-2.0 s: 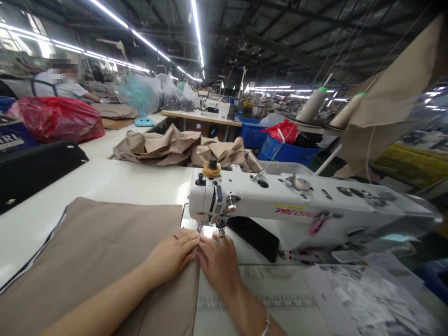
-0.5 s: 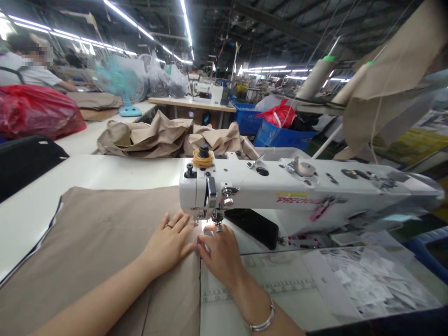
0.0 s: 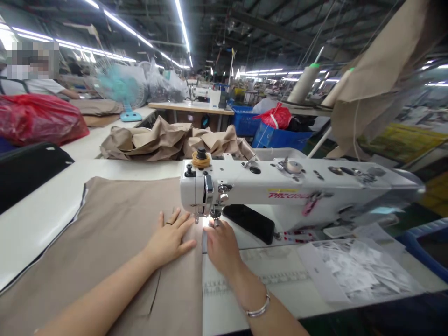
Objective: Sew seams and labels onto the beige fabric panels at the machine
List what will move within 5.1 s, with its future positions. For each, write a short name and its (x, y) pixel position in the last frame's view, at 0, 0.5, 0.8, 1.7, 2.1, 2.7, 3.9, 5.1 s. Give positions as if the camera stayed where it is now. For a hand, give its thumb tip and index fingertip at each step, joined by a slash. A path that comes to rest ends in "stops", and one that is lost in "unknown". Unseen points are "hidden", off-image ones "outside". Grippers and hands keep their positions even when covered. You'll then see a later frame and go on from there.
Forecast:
beige fabric panel with zipper edge: (119, 247) (109, 281) (103, 294) (110, 259) (116, 233) (117, 227) (118, 218) (41, 297)
left hand: (193, 240)/(194, 221) outside outside (177, 302)/(184, 313) (180, 249)/(189, 255) (183, 249)/(196, 253) (189, 219)/(194, 223) unknown
right hand: (211, 233)/(202, 231) outside outside (206, 250)/(195, 249) (209, 236)/(197, 235) (209, 243)/(198, 243) (211, 233)/(203, 224) outside/(143, 310)

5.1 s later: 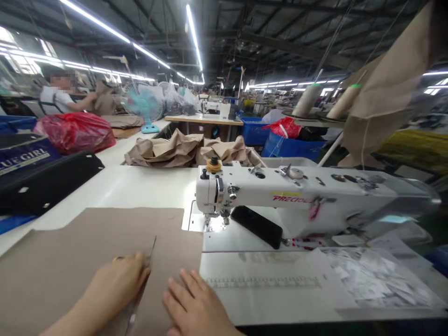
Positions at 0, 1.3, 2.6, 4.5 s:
beige fabric panel with zipper edge: (91, 266) (111, 259) (125, 252) (170, 230)
right hand: (167, 332)/(162, 292) (202, 265)/(203, 270) (210, 239)/(209, 230) (307, 271)/(301, 276)

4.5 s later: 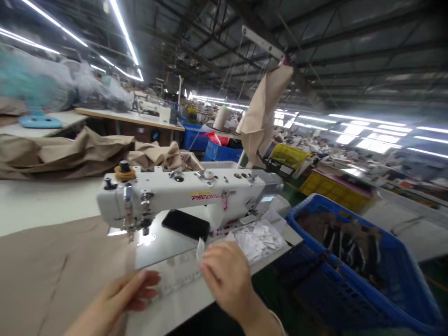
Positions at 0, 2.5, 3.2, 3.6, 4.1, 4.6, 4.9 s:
beige fabric panel with zipper edge: (49, 275) outside outside outside outside outside outside
small white label: (200, 249) hidden (130, 254) hidden hidden hidden hidden
left hand: (148, 273)/(156, 288) (109, 272)/(130, 255) (117, 281)/(121, 259) (117, 283)/(126, 256) (119, 284)/(128, 254) (118, 285)/(132, 249) (127, 285)/(134, 263)

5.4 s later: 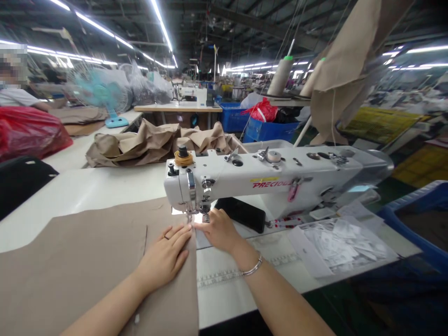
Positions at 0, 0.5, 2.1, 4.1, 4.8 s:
beige fabric panel with zipper edge: (87, 263) (92, 263) outside (99, 249) (103, 225)
left hand: (185, 251)/(192, 237) (185, 246)/(193, 235) outside (187, 312)/(189, 323) (182, 261)/(190, 267)
right hand: (202, 227)/(194, 227) (202, 227)/(193, 224) outside (202, 235)/(190, 234) (205, 234)/(191, 231)

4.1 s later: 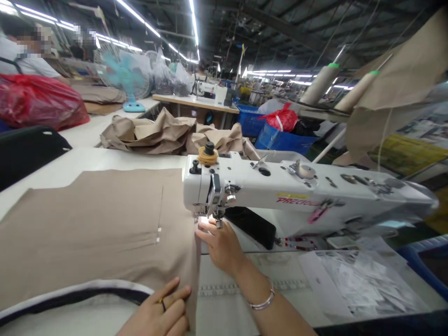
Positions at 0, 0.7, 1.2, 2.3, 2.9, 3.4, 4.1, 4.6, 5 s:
beige fabric panel with zipper edge: (102, 233) (109, 208) (108, 206) (45, 273) (56, 288) (61, 278) (65, 283) (105, 266) (138, 243)
left hand: (183, 320)/(183, 332) (183, 262)/(189, 269) (181, 268)/(189, 271) (100, 279)/(115, 276) (151, 266)/(166, 256) (163, 291)/(172, 287) (96, 285)/(105, 285) (172, 247)/(178, 252) (192, 231)/(192, 236)
right hand: (207, 237)/(194, 234) (209, 237)/(195, 231) (210, 235)/(197, 231) (140, 333)/(145, 335) (178, 306)/(170, 304) (172, 295)/(167, 298) (165, 305)/(175, 333) (168, 330)/(157, 306) (199, 287)/(190, 282)

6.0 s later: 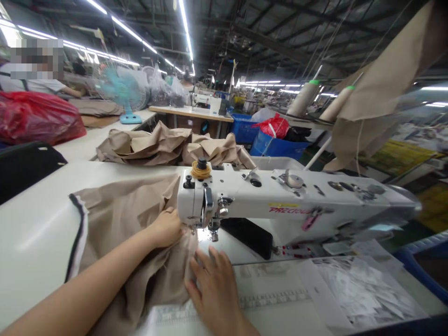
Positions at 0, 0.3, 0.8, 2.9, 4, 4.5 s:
beige fabric panel with zipper edge: (133, 245) (127, 248) (130, 237) (33, 312) (27, 305) (17, 323)
left hand: (184, 233)/(191, 229) (176, 287)/(195, 274) (180, 271)/(196, 267) unknown
right hand: (188, 284)/(188, 264) (189, 287)/(189, 267) (195, 258)/(191, 251) (138, 333)/(128, 330) (166, 307)/(164, 312) (154, 323)/(161, 335)

